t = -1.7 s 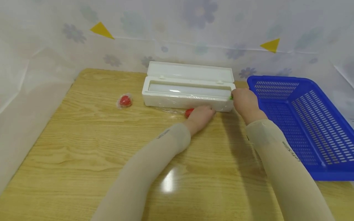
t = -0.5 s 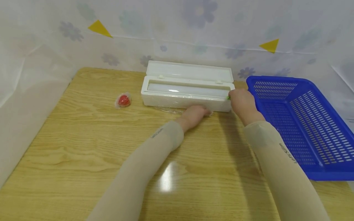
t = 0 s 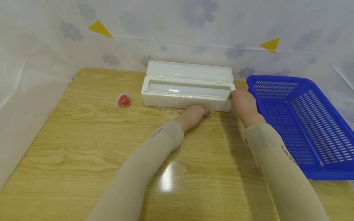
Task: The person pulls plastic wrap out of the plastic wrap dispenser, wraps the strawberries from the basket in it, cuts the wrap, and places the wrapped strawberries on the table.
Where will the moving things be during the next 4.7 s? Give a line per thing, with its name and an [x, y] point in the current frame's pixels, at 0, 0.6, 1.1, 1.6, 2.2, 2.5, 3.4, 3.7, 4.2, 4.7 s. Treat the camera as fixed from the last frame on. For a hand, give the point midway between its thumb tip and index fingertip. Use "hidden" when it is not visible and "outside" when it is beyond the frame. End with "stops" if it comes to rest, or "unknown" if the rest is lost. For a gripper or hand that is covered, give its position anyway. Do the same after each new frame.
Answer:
clear plastic wrap sheet: [180, 110] [183, 111] [187, 110] [206, 110] [202, 115] stops
green slide cutter: [230, 96] [147, 89] stops
left hand: [213, 114] [213, 114] [212, 114] [209, 110] [234, 98] [231, 97] [195, 95] [181, 95] [150, 94] [157, 94]
right hand: [234, 98] [236, 96] [228, 104] [229, 104] [229, 106] [228, 105] [229, 106] [229, 106] [229, 107] [230, 104]

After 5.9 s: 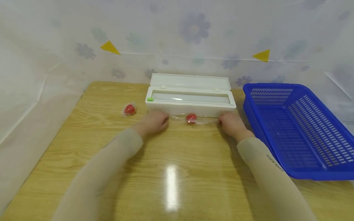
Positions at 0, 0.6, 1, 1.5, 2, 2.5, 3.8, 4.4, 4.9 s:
red strawberry: [191, 118] [191, 118] [191, 118] [192, 117] [194, 115] [197, 112] [196, 104] [197, 107] [198, 112]
clear plastic wrap sheet: [193, 120] [194, 118] [193, 118] [193, 117] [195, 115] [198, 114] [198, 109] stops
left hand: [169, 121] [175, 117] [187, 120] [186, 117] [189, 115] [195, 109] [196, 100] [196, 104] [199, 108]
right hand: [223, 124] [219, 120] [203, 118] [202, 121] [203, 118] [203, 114] [203, 105] [198, 103] [200, 105]

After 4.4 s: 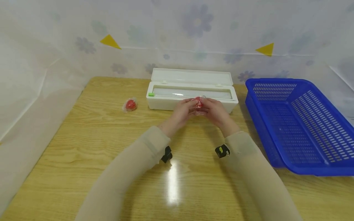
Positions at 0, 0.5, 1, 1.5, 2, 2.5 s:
red strawberry: [199, 103] [200, 108] [195, 103] [194, 105] [191, 104] [182, 101]
clear plastic wrap sheet: [200, 104] [200, 105] [195, 101] [194, 103] [191, 102] [181, 100]
left hand: [198, 99] [201, 104] [194, 97] [195, 99] [192, 100] [182, 97]

